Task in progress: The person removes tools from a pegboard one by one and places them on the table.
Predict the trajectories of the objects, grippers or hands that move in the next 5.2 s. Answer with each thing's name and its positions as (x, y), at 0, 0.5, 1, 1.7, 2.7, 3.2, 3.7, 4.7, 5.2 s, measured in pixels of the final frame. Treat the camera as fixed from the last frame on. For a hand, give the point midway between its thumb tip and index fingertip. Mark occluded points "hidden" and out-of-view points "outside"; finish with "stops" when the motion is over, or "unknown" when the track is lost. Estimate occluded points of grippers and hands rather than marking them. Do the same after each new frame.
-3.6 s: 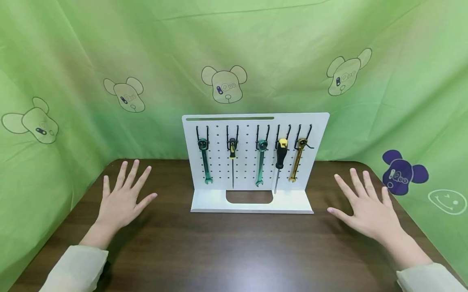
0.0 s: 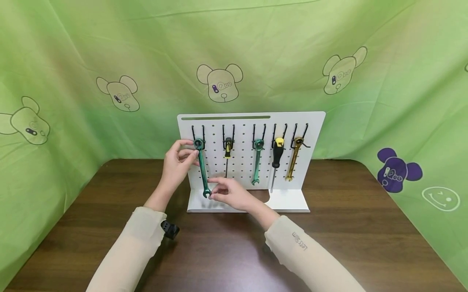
green combination wrench: (203, 169) (204, 170) (202, 172) (201, 175) (201, 178) (202, 184) (197, 198) (198, 230) (201, 239)
left hand: (209, 147) (210, 148) (210, 146) (209, 148) (209, 150) (210, 156) (207, 166) (208, 199) (211, 209)
right hand: (221, 188) (222, 190) (220, 192) (219, 196) (219, 200) (219, 208) (214, 224) (216, 260) (218, 268)

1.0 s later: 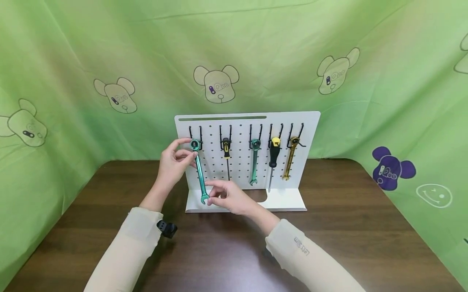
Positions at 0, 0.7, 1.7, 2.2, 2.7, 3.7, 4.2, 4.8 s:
green combination wrench: (200, 172) (198, 175) (199, 177) (200, 184) (195, 198) (197, 230) (200, 238) (200, 247)
left hand: (208, 146) (206, 148) (206, 150) (207, 156) (205, 166) (206, 199) (210, 209) (210, 218)
right hand: (218, 192) (217, 195) (217, 200) (217, 208) (212, 224) (214, 259) (217, 267) (218, 275)

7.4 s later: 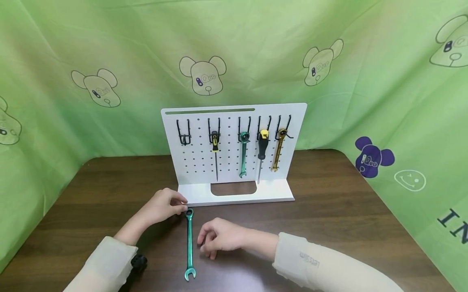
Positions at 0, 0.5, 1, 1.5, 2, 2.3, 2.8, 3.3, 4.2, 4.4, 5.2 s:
left hand: (199, 206) (202, 176) (211, 155) (219, 146) (223, 143) (223, 145) (226, 144) (227, 144) (228, 146) stops
right hand: (213, 249) (225, 223) (236, 195) (237, 183) (231, 180) (230, 180) (228, 185) (228, 188) (230, 191) stops

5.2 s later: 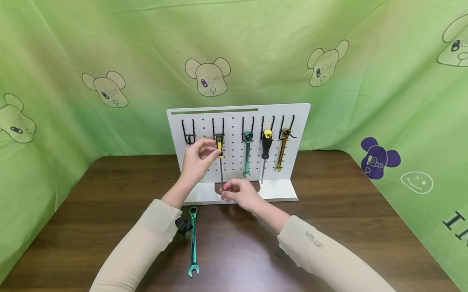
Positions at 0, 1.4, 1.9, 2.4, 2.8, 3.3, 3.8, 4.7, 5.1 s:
small black and yellow screwdriver: (220, 157) (221, 162) (221, 162) (221, 164) (220, 167) (218, 172) (216, 181) (216, 204) (218, 213)
left hand: (231, 147) (232, 151) (232, 151) (232, 152) (231, 155) (228, 158) (227, 166) (228, 189) (230, 198)
right hand: (235, 193) (235, 199) (235, 201) (234, 204) (233, 210) (233, 220) (233, 231) (234, 256) (236, 265)

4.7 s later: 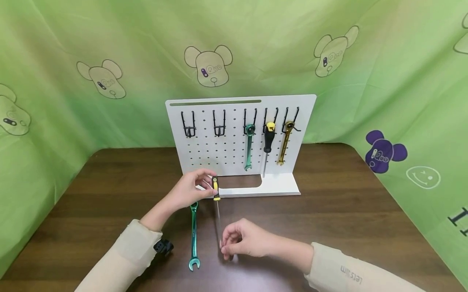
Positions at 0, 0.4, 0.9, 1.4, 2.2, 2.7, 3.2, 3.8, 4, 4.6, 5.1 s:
small black and yellow screwdriver: (217, 200) (219, 208) (219, 216) (219, 218) stops
left hand: (229, 184) (231, 193) (231, 204) (231, 206) (231, 205) (232, 205) (231, 187) (243, 156) (247, 149) (255, 141) (260, 135)
right hand: (235, 252) (237, 260) (240, 269) (239, 267) (239, 265) (242, 260) (255, 229) (268, 188) (268, 181) (266, 173) (265, 170)

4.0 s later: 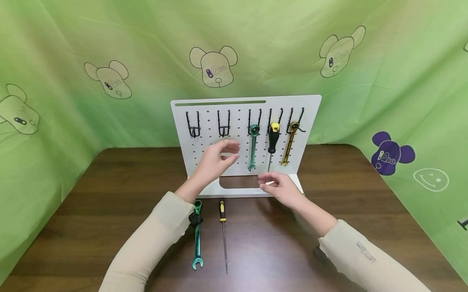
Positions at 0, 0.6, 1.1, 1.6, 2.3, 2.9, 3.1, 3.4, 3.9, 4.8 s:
green combination wrench: (253, 148) (253, 148) (253, 148) (255, 151) (255, 154) (255, 155) (255, 156) (255, 156) stops
left hand: (251, 150) (259, 142) (265, 135) stops
right hand: (272, 182) (270, 174) (269, 171) (267, 173) (267, 179) (267, 182) (267, 182) stops

